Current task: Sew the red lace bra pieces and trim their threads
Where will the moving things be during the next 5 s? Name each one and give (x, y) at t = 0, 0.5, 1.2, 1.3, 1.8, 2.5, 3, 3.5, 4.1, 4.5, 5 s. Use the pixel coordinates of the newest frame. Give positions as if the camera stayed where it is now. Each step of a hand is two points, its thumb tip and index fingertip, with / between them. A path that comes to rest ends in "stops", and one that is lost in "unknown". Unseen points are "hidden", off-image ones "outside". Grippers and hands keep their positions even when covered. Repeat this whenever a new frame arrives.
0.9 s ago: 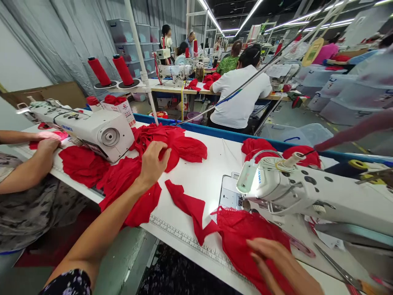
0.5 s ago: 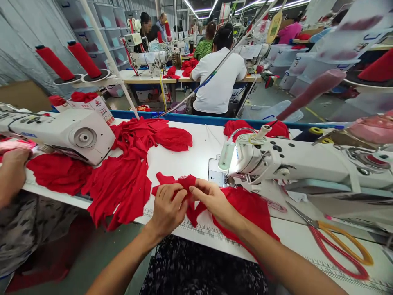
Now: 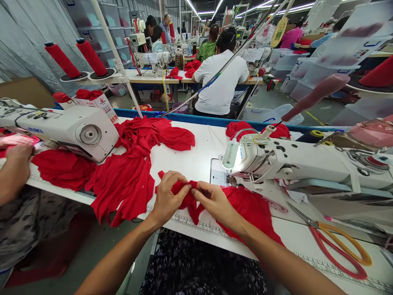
red lace bra piece with side wing: (244, 210) (244, 210) (244, 210) (244, 210) (248, 213) (246, 229) (241, 230) (235, 238) (224, 232) (185, 214) (184, 190)
red fabric bra cup piece: (184, 193) (174, 189) (181, 190) (182, 188) (135, 211) (159, 181) stops
left hand: (188, 183)/(187, 184) (180, 175)/(180, 163) (182, 173)/(183, 176) (182, 173)/(184, 175) (160, 191)/(159, 193) (208, 226)/(215, 220) (226, 195)/(220, 205) (237, 218)/(233, 218) (186, 202)/(177, 207) (211, 173)/(215, 172) (197, 199)/(211, 204)
right hand: (191, 190)/(195, 199) (185, 172)/(181, 166) (194, 179)/(201, 182) (193, 179)/(202, 182) (219, 213)/(212, 208) (231, 218)/(223, 207) (234, 221)/(225, 213) (235, 205)/(235, 213) (243, 205)/(242, 212) (219, 204)/(223, 214) (219, 205)/(216, 204)

